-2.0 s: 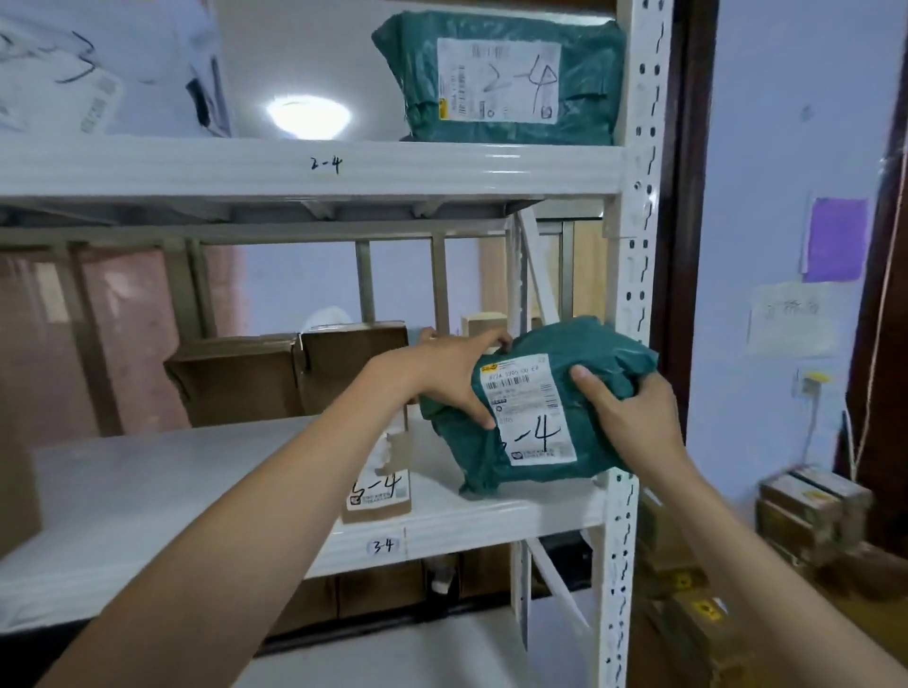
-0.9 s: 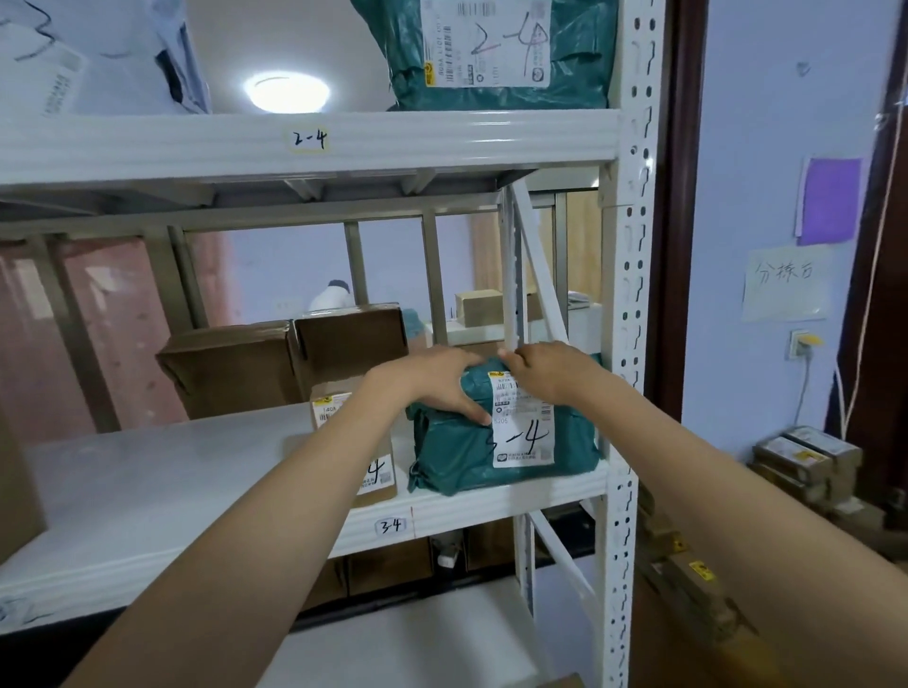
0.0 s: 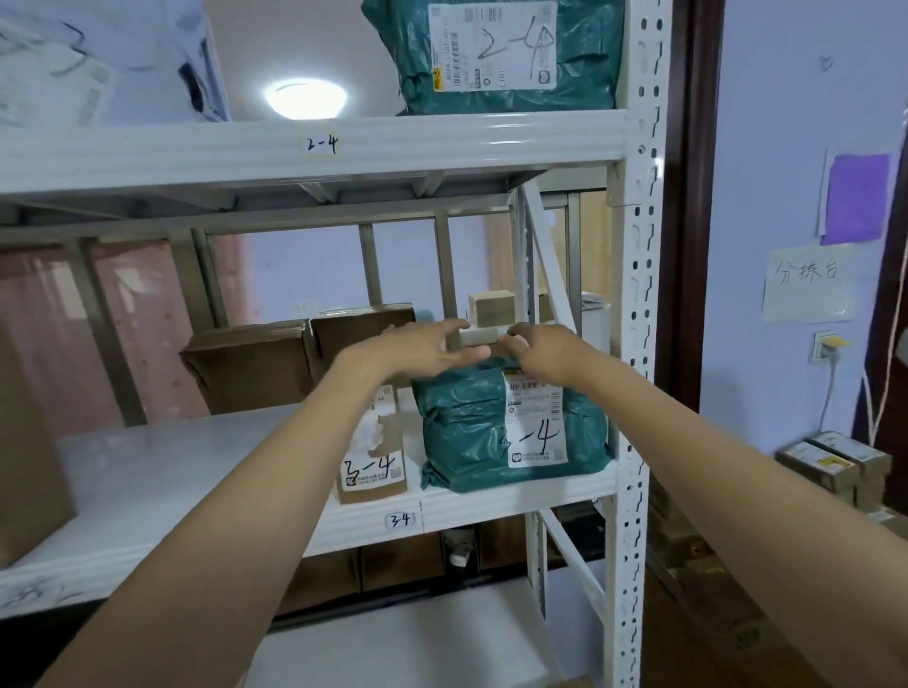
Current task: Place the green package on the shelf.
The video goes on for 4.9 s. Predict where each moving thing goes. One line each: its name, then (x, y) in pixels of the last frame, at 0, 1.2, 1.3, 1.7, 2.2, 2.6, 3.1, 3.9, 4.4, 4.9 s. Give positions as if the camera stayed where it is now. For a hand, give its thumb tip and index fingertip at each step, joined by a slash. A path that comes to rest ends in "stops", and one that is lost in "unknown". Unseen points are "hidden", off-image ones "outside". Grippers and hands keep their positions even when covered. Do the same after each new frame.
left hand: (494, 354)/(469, 323) (360, 362)/(332, 353) (307, 392)/(281, 378) outside unknown
right hand: (498, 337)/(508, 335) (386, 329)/(399, 334) (338, 350)/(358, 347) outside/(15, 556) outside outside outside outside outside outside

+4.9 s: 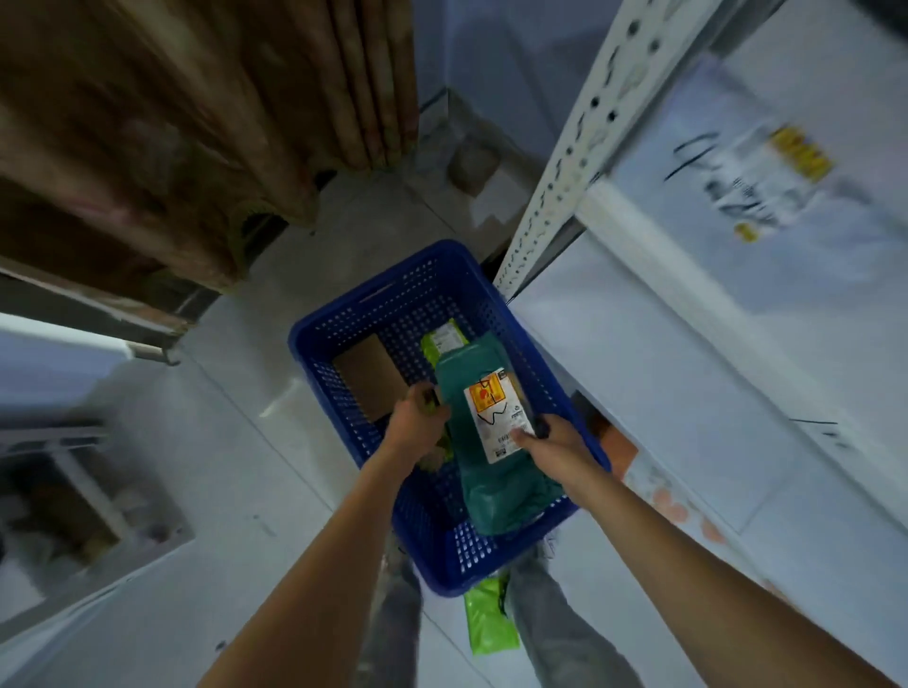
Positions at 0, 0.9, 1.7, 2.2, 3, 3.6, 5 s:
flat dark green package marked 4-3: (495, 433) (586, 179) hidden hidden hidden hidden outside

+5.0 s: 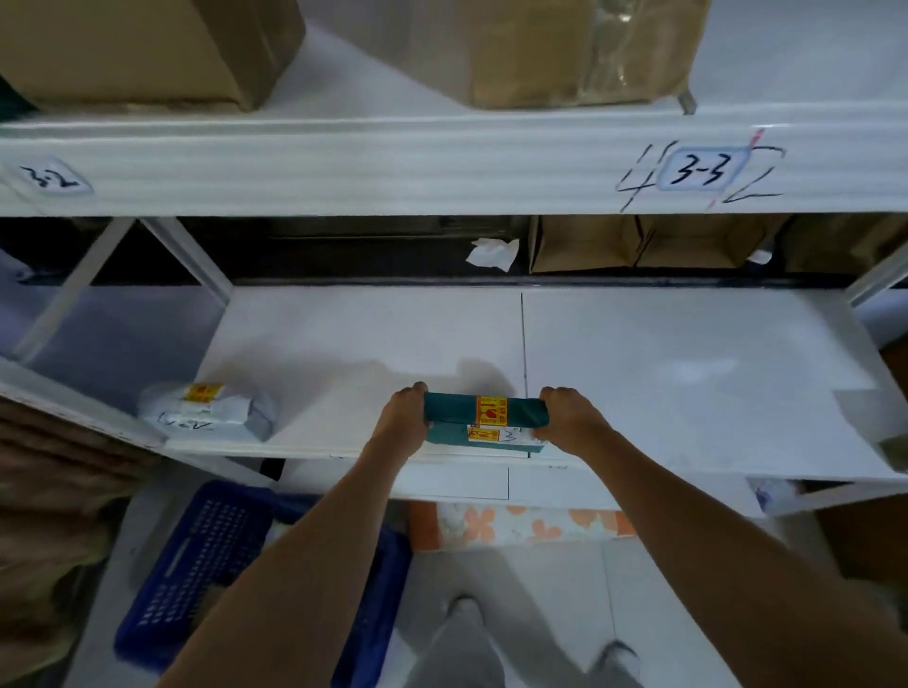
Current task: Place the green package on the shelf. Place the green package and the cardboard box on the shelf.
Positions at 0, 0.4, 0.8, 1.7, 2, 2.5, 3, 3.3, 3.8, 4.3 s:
flat dark green package marked 4-3: (485, 421) (485, 427) (483, 426) (510, 409) stops
left hand: (427, 420)/(426, 402) (419, 423)/(420, 409) (413, 437)/(402, 389) (339, 590)/(309, 560) (225, 627)/(208, 594) (151, 675)/(144, 657) (253, 623)/(240, 613) (282, 618)/(263, 627) unknown
right hand: (533, 434)/(541, 411) (527, 436)/(534, 409) (512, 441)/(530, 377) (447, 523)/(455, 457) (344, 560)/(350, 495) (218, 641)/(237, 583) (289, 590)/(298, 555) (306, 601)/(331, 581) (282, 559)/(290, 530) (288, 548)/(294, 534)

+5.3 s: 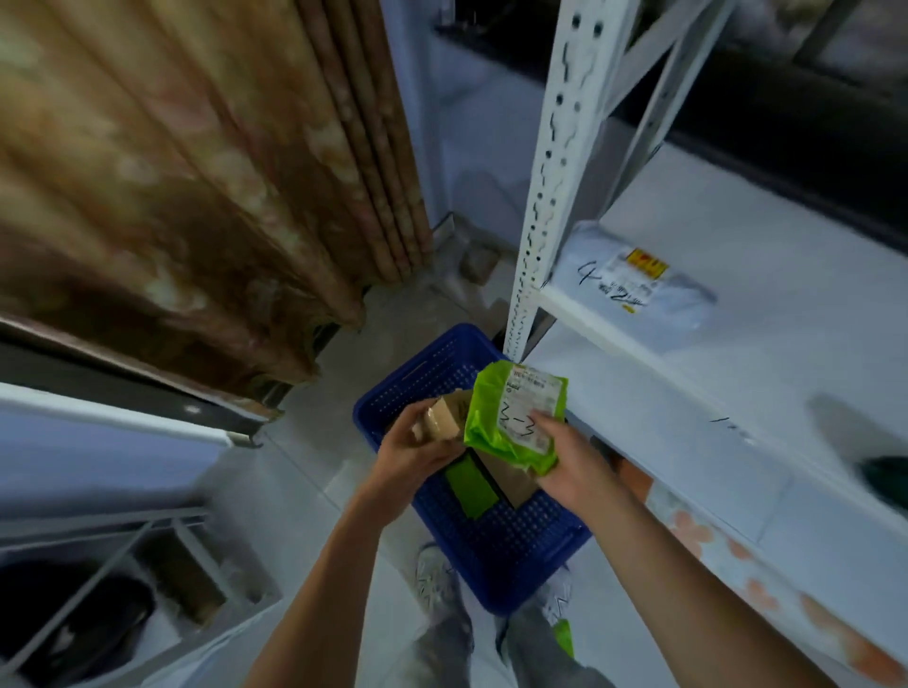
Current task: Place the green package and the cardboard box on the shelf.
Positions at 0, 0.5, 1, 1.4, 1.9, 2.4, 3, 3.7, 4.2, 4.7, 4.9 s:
lime green package marked 3-3: (516, 414) (565, 384) (745, 499) outside hidden hidden hidden hidden hidden hidden hidden
small labeled cardboard box with yellow sticker: (445, 417) (461, 363) (543, 399) (809, 683) outside hidden hidden hidden hidden hidden hidden
left hand: (465, 450)/(449, 412) (472, 386)/(451, 348) (516, 443)/(517, 344) outside/(892, 486) unknown
right hand: (528, 416)/(514, 408) (578, 398)/(566, 387) (760, 523)/(754, 478) outside unknown

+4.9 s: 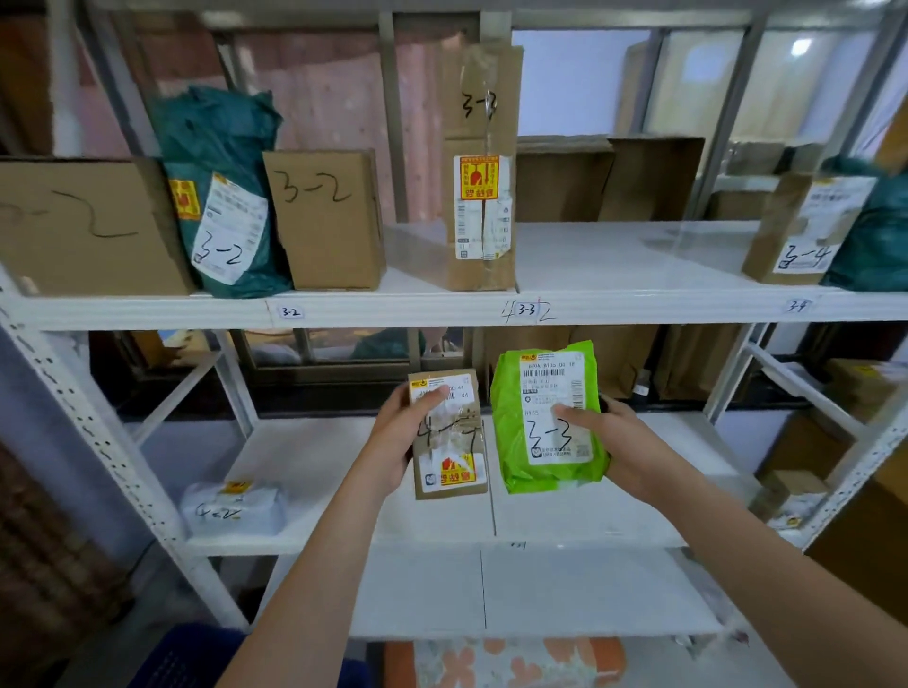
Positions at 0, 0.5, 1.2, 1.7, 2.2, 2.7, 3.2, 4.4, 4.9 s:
lime green package marked 3-3: (548, 417) (599, 264) (551, 261) (542, 268) (542, 260) stops
small labeled cardboard box with yellow sticker: (448, 433) (442, 332) (463, 290) (471, 297) (581, 312) (762, 350) (788, 419) (756, 478) (761, 478)
left hand: (448, 393)/(437, 386) (446, 279)/(431, 275) (461, 238)/(441, 234) (478, 243)/(449, 242) (596, 257)/(567, 247) (791, 310)/(749, 285) (786, 413)/(753, 374) (756, 485)/(739, 462) (760, 488)/(746, 470)
right hand: (554, 414)/(547, 394) (606, 263)/(602, 253) (551, 254)/(576, 248) (570, 236)/(582, 227) (620, 254)/(611, 247) (787, 337)/(791, 297) (817, 405)/(809, 358) (806, 492)/(779, 449) (791, 490)/(777, 475)

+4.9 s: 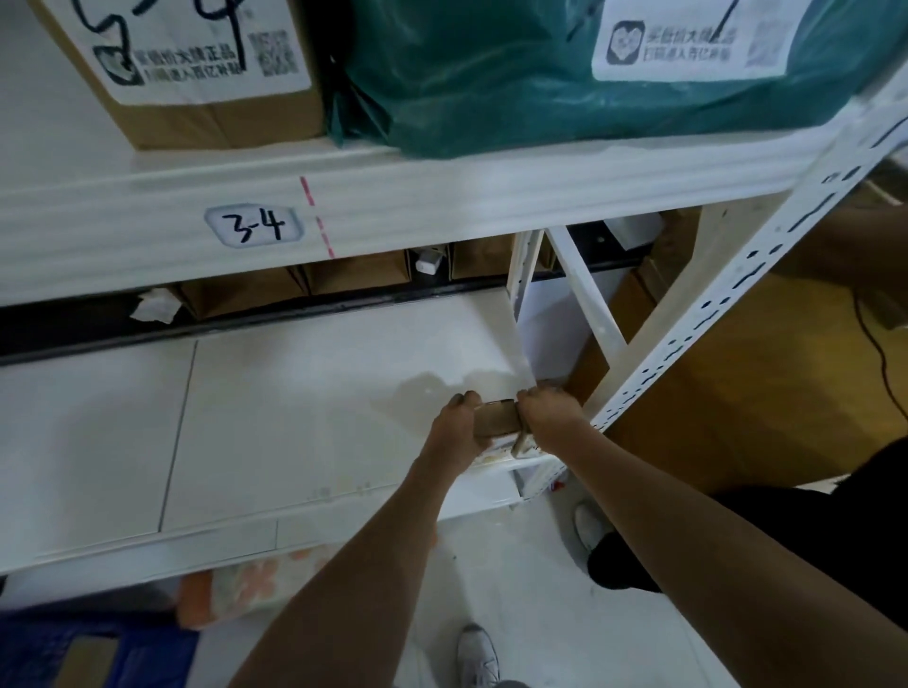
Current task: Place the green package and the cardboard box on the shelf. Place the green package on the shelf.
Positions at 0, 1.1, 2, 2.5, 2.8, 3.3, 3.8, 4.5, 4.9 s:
flat dark green package marked 4-3: hidden hidden outside outside outside outside outside outside (38, 660)
small labeled cardboard box with yellow sticker: (495, 424) hidden hidden hidden hidden hidden hidden (435, 492) (435, 492)
left hand: (488, 441)/(480, 413) (404, 464)/(372, 423) outside outside outside outside outside outside outside
right hand: (537, 429)/(530, 406) (448, 465)/(447, 380) outside outside outside outside outside outside outside/(134, 605)

